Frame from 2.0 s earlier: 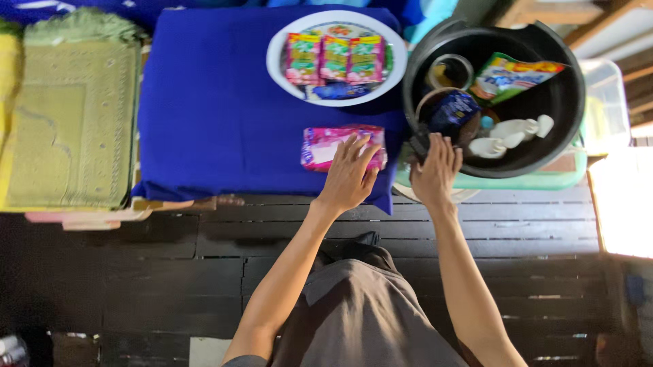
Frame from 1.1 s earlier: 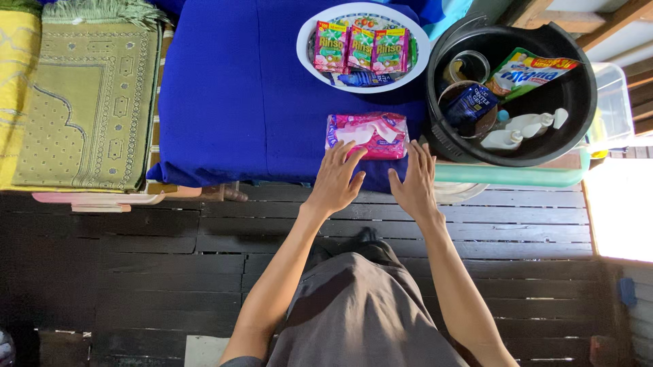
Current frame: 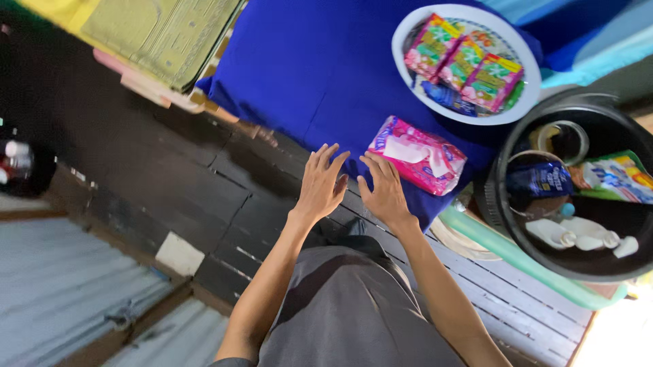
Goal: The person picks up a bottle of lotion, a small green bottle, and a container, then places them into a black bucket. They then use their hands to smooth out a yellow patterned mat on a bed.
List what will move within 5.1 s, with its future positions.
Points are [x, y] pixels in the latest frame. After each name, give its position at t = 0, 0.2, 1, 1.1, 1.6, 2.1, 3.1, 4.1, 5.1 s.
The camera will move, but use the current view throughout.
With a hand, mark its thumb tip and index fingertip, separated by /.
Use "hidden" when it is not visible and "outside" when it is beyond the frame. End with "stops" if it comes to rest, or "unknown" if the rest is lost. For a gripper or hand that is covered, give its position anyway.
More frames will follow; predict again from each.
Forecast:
left hand: [345, 178]/[346, 153] [332, 176]/[328, 151] [185, 158]/[162, 134] [166, 156]/[143, 133] [108, 133]/[81, 111] [82, 81]/[60, 59] [90, 41]/[82, 20] [108, 42]/[109, 19] [107, 33]/[103, 6]
right hand: [360, 179]/[363, 157] [350, 175]/[350, 153] [203, 155]/[192, 133] [187, 152]/[175, 131] [128, 130]/[116, 111] [111, 77]/[101, 60] [98, 49]/[106, 29] [111, 40]/[125, 23] [146, 40]/[165, 32]

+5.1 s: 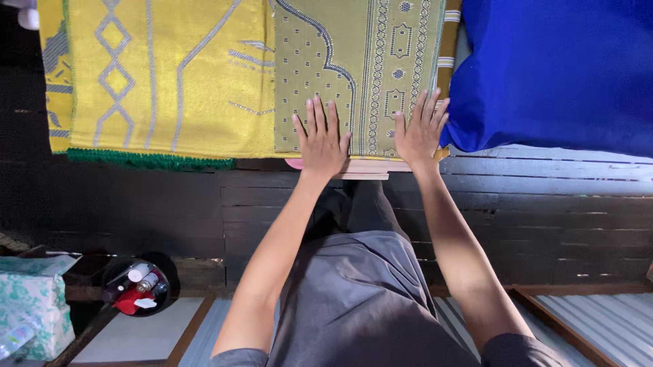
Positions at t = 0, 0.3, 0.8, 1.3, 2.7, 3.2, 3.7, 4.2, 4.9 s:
left hand: [349, 134]/[329, 101] [351, 109]/[336, 76] [348, 72]/[332, 39] [366, 24]/outside outside outside outside outside [303, 69]/[280, 36]
right hand: [397, 112]/[427, 89] [353, 111]/[357, 76] [375, 62]/[387, 24] outside outside outside outside [399, 12]/outside [377, 86]/[395, 51]

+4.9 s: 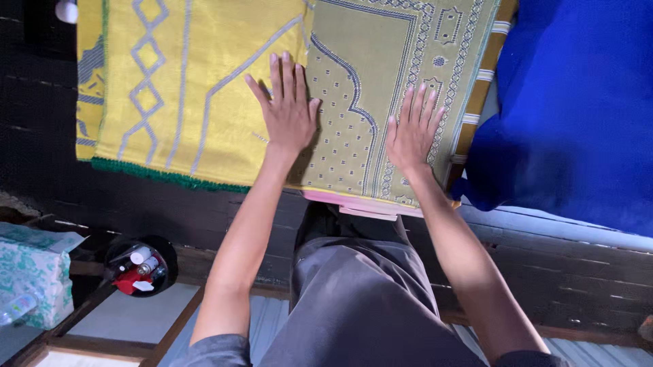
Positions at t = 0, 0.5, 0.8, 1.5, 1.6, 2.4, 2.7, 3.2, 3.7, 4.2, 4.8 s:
left hand: [318, 100]/[298, 66] [304, 155]/[284, 121] [349, 193]/[338, 161] [323, 235]/[316, 203] [305, 228]/[292, 198] [171, 207]/[150, 185] [150, 195]/[134, 168] [106, 180]/[82, 151] [116, 165]/[90, 132] [79, 125]/[56, 91] [73, 102]/[57, 64]
right hand: [391, 121]/[413, 90] [367, 169]/[386, 141] [360, 188]/[381, 162] [352, 206]/[370, 182] [351, 207]/[368, 182] [197, 208]/[192, 177] [168, 192]/[168, 162] [154, 186]/[152, 152] [140, 176]/[137, 140] [132, 153]/[139, 120] [133, 131]/[141, 99]

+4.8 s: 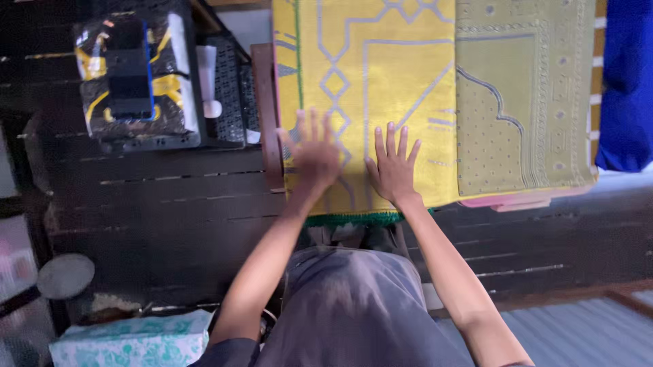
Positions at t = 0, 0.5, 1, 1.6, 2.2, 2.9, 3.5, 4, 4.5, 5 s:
left hand: [334, 145]/[324, 115] [356, 146]/[347, 115] [354, 134]/[348, 104] [370, 97]/[367, 65] [336, 58]/[325, 27] [370, 5]/outside outside outside [362, 39]/[348, 6] [360, 103]/[348, 71]
right hand: [368, 161]/[380, 130] [391, 128]/[410, 100] [441, 108]/[472, 93] [433, 73]/[466, 45] [373, 68]/[388, 35] [370, 55]/[384, 19] [367, 1]/outside outside [444, 19]/outside [428, 93]/[449, 66]

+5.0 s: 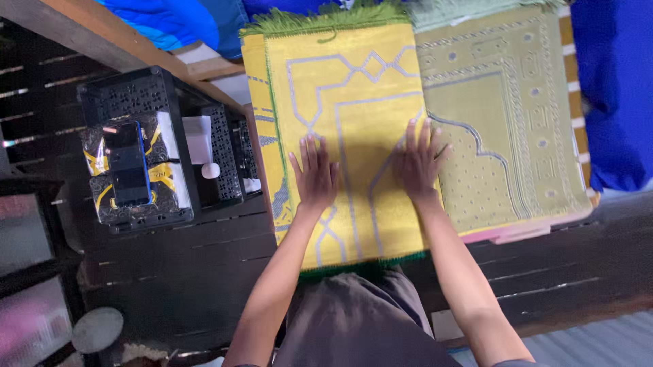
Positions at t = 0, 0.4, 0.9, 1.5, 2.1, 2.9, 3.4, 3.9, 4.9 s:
left hand: [335, 165]/[320, 139] [368, 204]/[356, 172] [421, 245]/[422, 213] [535, 322]/[558, 300] outside/[648, 351] outside outside outside outside
right hand: [399, 147]/[415, 122] [413, 197]/[432, 175] [434, 252]/[452, 233] [562, 356]/[590, 346] outside outside outside outside outside

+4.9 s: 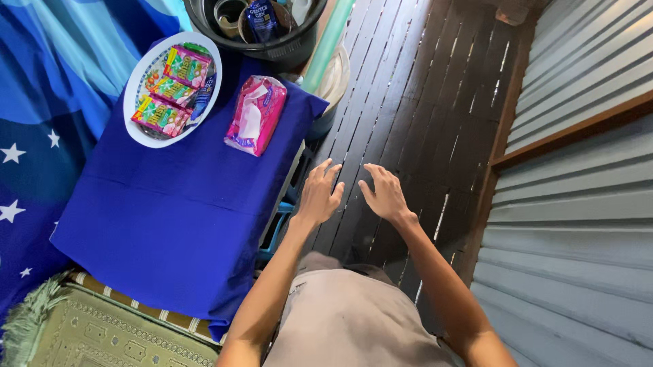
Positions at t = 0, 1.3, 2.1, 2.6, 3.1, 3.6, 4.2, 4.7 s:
left hand: [341, 185]/[337, 166] [386, 18]/[382, 1] outside outside outside outside outside outside
right hand: [362, 183]/[367, 165] [402, 23]/[406, 8] outside outside outside outside outside outside

